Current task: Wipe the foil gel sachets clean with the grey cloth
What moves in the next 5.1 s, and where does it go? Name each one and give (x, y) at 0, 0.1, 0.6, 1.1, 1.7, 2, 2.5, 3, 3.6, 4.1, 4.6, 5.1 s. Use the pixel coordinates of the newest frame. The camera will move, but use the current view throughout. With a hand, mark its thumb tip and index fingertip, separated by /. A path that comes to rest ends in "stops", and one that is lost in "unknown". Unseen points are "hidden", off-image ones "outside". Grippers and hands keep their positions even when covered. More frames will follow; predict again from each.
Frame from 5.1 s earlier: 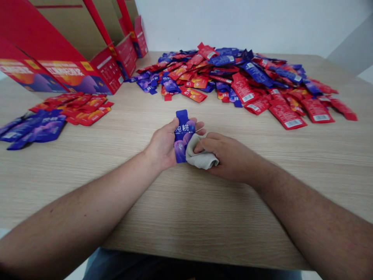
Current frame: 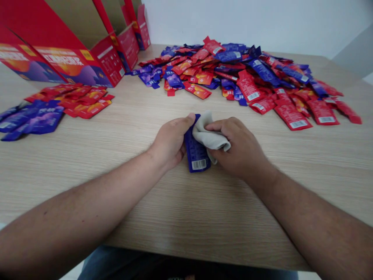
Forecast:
grey cloth: (209, 135) (215, 133) (209, 143) (220, 127) (225, 123) (205, 141) (204, 138) (196, 161) (195, 161) (205, 144) (199, 149) (202, 142)
purple foil gel sachet: (197, 146) (199, 141) (199, 142) (200, 146) (202, 145) (197, 145) (195, 141) (194, 138) (194, 138) (185, 132) (188, 137) (194, 144)
left hand: (197, 114)/(199, 125) (201, 118)/(207, 124) (192, 117)/(205, 130) (197, 114)/(209, 134) (200, 114)/(213, 133) (195, 112)/(203, 129) (189, 114)/(203, 123) (185, 113)/(205, 120) (184, 114)/(205, 120) (173, 106)/(196, 107) (179, 111)/(203, 113) (187, 117)/(209, 119)
right hand: (207, 144)/(204, 133) (208, 137)/(210, 130) (208, 151)/(200, 141) (213, 136)/(212, 125) (218, 126)/(220, 120) (207, 150)/(200, 137) (206, 153)/(197, 139) (201, 169)/(189, 158) (200, 170)/(189, 158) (206, 158)/(198, 147) (200, 158)/(193, 147) (203, 157)/(194, 143)

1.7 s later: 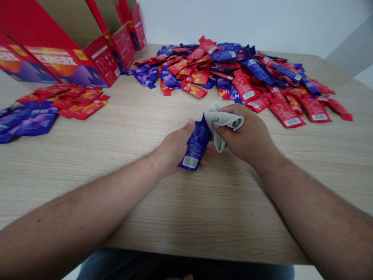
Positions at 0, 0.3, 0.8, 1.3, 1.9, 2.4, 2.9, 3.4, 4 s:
grey cloth: (220, 122) (200, 140) (200, 137) (192, 160) (192, 160) (201, 143) (195, 149) (198, 141) (207, 129)
purple foil gel sachet: (197, 144) (192, 144) (190, 141) (189, 137) (189, 137) (180, 131) (183, 136) (190, 143) (196, 152)
left hand: (196, 114)/(209, 132) (190, 112)/(199, 128) (185, 114)/(199, 122) (181, 112)/(201, 120) (180, 114)/(201, 119) (168, 106)/(192, 107) (175, 111)/(198, 112) (183, 117)/(205, 119) (194, 127)/(202, 130)
right hand: (213, 125)/(215, 119) (203, 149)/(196, 136) (202, 152)/(193, 139) (197, 168)/(185, 158) (196, 169)/(186, 158) (202, 157)/(193, 146) (196, 158)/(189, 146) (199, 157)/(191, 143) (208, 138)/(203, 125)

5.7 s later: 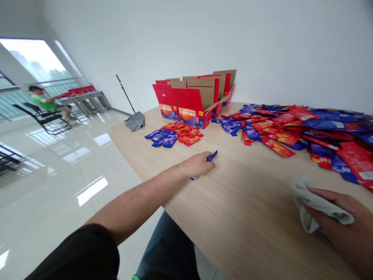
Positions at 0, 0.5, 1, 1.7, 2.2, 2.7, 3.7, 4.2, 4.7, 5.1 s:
grey cloth: (315, 204) (310, 207) (306, 210) (298, 198) (291, 195) (291, 195) (303, 200) (304, 201) (328, 195) (316, 194)
purple foil gel sachet: (210, 158) (157, 138) (157, 133) stops
purple foil gel sachet: (251, 133) (251, 133) (251, 133) (251, 133) (251, 133) (251, 135) (268, 168) (274, 169) (283, 186) (287, 196)
left hand: (215, 168)/(216, 162) (170, 130)/(166, 127) (162, 118)/(156, 111) (234, 158)/(238, 152) (248, 133)/(241, 129) (251, 136)/(245, 135) (255, 166)/(260, 164) (262, 173)/(266, 166) (280, 192)/(286, 180) (281, 185)/(296, 189)

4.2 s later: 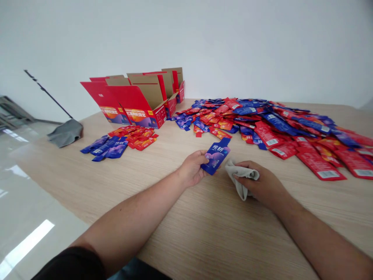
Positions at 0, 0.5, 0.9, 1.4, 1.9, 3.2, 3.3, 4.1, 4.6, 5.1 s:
grey cloth: (240, 176) (251, 166) (244, 169) (227, 180) (233, 172) (230, 176) (235, 172) (229, 179) (228, 179) (232, 177)
purple foil gel sachet: (215, 156) (222, 170) (225, 177) (223, 181) (223, 183) stops
left hand: (211, 162)/(212, 154) (223, 175)/(227, 162) (223, 168)/(233, 168) (218, 159)/(237, 171) stops
right hand: (235, 175)/(234, 171) (246, 165)/(246, 160) (241, 177)/(237, 162) (231, 190)/(221, 174) (234, 184)/(226, 169) (233, 186)/(225, 172) (234, 185)/(226, 170) (232, 190)/(224, 174) stops

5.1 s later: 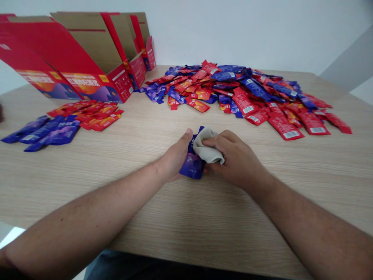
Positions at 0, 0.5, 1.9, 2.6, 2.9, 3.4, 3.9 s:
grey cloth: (207, 149) (207, 149) (218, 137) (213, 141) stops
right hand: (207, 162)/(199, 147) (211, 156)/(203, 142) (216, 144)/(210, 133) stops

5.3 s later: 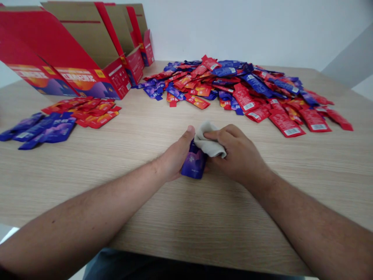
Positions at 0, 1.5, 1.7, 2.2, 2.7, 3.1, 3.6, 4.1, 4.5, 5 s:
grey cloth: (209, 142) (194, 164) (195, 164) (198, 162) (203, 157) (195, 165) (205, 145) (198, 159) (203, 153) (208, 147)
purple foil gel sachet: (195, 156) (190, 146) (190, 146) (188, 146) (186, 145) (189, 146) (193, 151) (189, 147) stops
left hand: (192, 126)/(214, 138) (181, 117)/(200, 130) (182, 117)/(201, 130) (180, 118)/(199, 130) (179, 119)/(196, 129) (182, 117)/(200, 129) (188, 124)/(213, 135) (186, 126)/(202, 132) (187, 125)/(199, 130) (187, 125)/(198, 131)
right hand: (208, 157)/(199, 142) (199, 173)/(188, 159) (198, 174)/(187, 160) (202, 173)/(190, 160) (205, 169)/(195, 156) (200, 171)/(190, 157) (204, 160)/(196, 144) (202, 168)/(192, 155) (206, 160)/(198, 148) (208, 159)/(200, 146)

